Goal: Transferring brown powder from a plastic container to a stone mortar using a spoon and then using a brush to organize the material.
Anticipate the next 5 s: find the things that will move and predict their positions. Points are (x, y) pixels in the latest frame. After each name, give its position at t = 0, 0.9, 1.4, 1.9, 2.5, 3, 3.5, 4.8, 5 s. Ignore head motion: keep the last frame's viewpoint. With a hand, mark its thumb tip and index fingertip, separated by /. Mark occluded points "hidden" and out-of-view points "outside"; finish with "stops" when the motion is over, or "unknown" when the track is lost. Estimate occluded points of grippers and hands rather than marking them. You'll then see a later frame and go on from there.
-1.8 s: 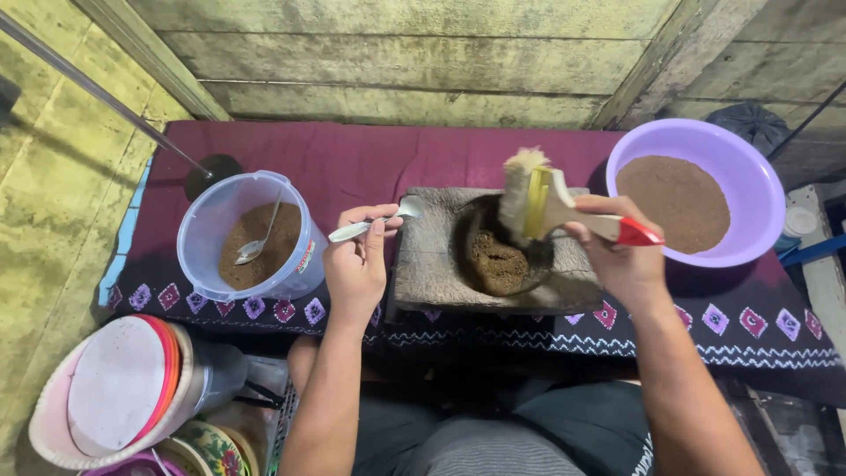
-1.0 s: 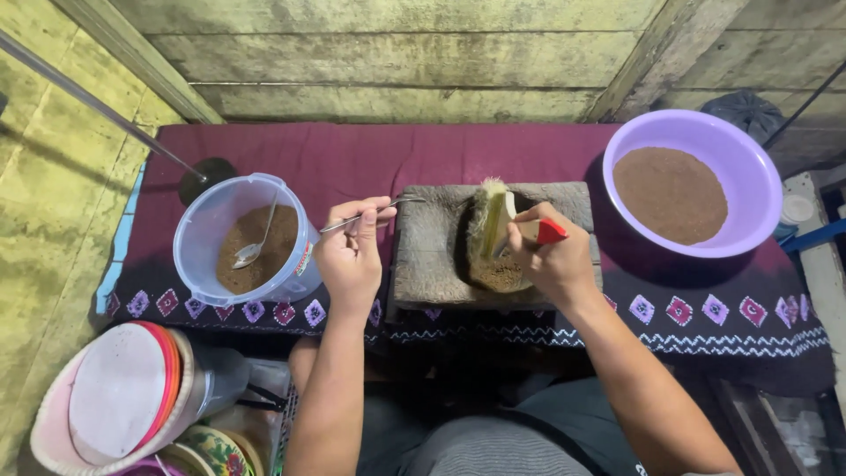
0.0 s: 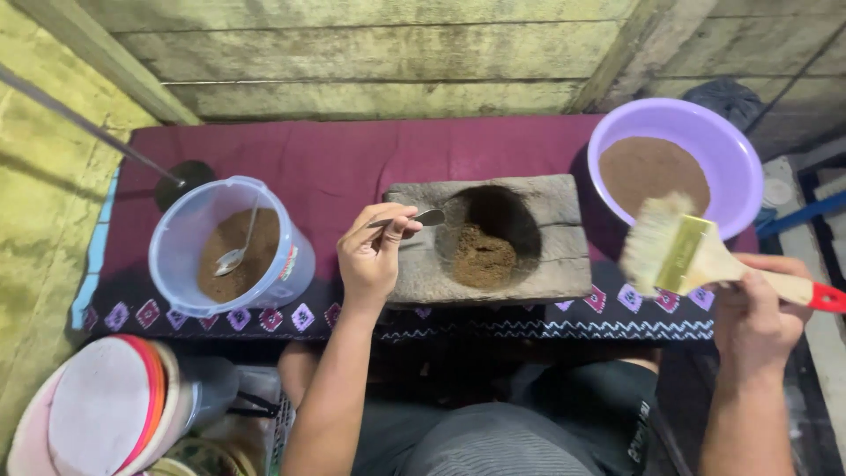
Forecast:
paintbrush with red-tipped wooden handle: (711, 263) (703, 316) stops
metal spoon: (403, 221) (465, 233) (514, 228) (515, 208) (504, 215) (557, 200) (503, 207) (496, 256) (493, 241)
left hand: (402, 219)/(414, 213) (473, 230)/(475, 230) (505, 178)/(509, 174) (465, 144)/(455, 161) (438, 168)/(433, 179) (429, 162)/(425, 176) stops
right hand: (747, 274)/(748, 265) (588, 289)/(580, 293) (510, 227)/(511, 225) (516, 204)/(508, 204) (508, 219)/(491, 217) (550, 195)/(536, 196) (505, 208)/(497, 205) (502, 254)/(494, 267) (494, 244)/(487, 252)

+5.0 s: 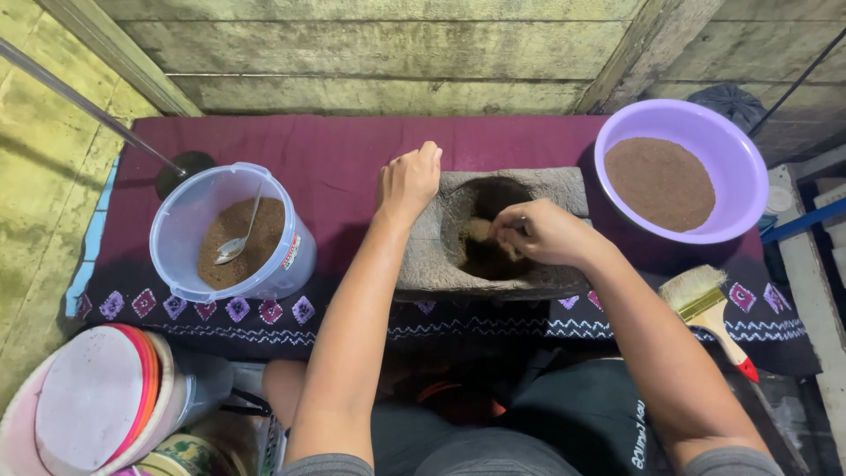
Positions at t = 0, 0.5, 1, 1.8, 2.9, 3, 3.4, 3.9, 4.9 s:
metal spoon: (501, 230) (508, 234) (511, 218) (490, 224) (467, 221) (467, 221) (472, 241) (478, 262) (492, 228)
left hand: (440, 153)/(430, 162) (439, 153)/(430, 162) (439, 156)/(430, 164) (442, 153)/(433, 161) (447, 156)/(446, 157) (448, 156)/(446, 157) (455, 206)/(478, 201) (482, 269)/(490, 276) (493, 226)/(486, 234)
right hand: (503, 232)/(496, 240) (510, 228)/(504, 233) (516, 209)/(507, 210) (497, 225)/(487, 230) (549, 185)/(546, 161) (539, 172)/(536, 158) (530, 171)/(530, 171) stops

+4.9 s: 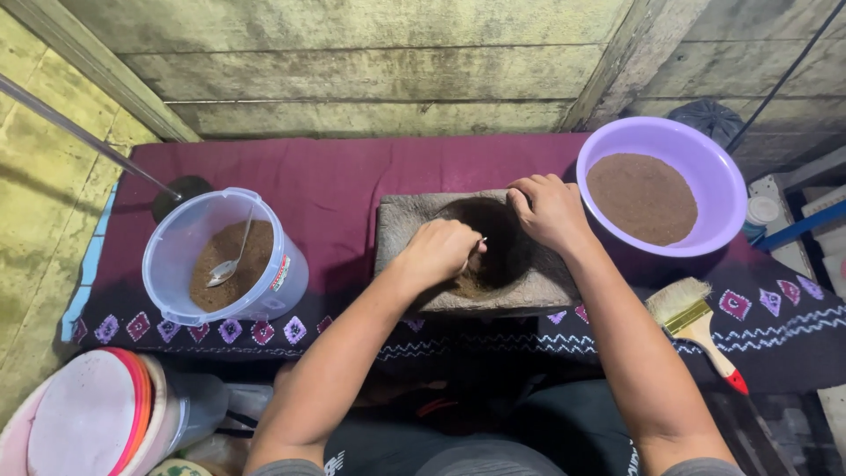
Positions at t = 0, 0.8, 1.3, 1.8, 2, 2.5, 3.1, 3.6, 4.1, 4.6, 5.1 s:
metal spoon: (477, 247) (460, 235) (466, 249) (471, 220) (470, 225) (482, 232) (473, 229) (465, 227) (481, 236) (486, 250) (485, 226)
left hand: (477, 246)/(471, 254) (465, 241)/(453, 249) (472, 264)/(462, 263) (477, 221)/(466, 229) (475, 221)/(468, 214) (485, 239)/(476, 239) (478, 233)/(494, 237) (460, 239)/(456, 251) (486, 244)/(473, 249) (486, 251)/(487, 259) (496, 232)/(489, 242)

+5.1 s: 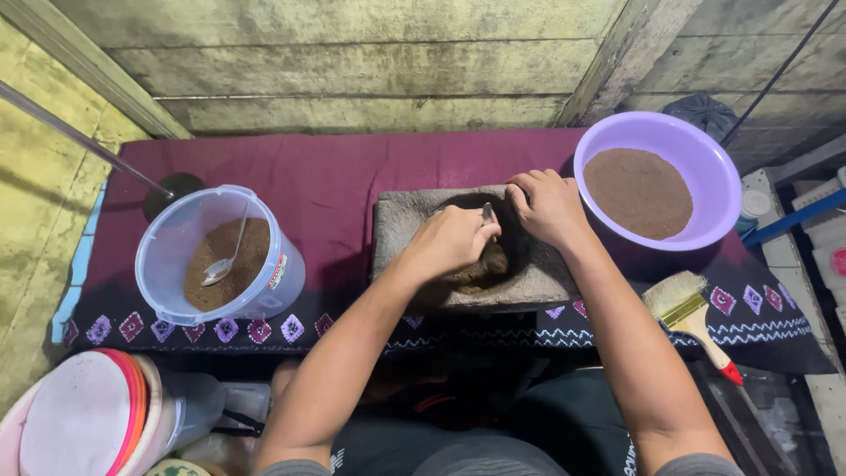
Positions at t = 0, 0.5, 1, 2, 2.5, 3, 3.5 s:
metal spoon: (484, 222) (470, 231) (489, 215) (469, 232) (475, 230) (466, 210) (439, 238)
left hand: (496, 227)/(488, 238) (478, 225)/(471, 226) (492, 220)/(485, 219) (469, 238)/(462, 243) (479, 234)/(470, 242) (470, 214)/(464, 222) (349, 254)/(350, 262)

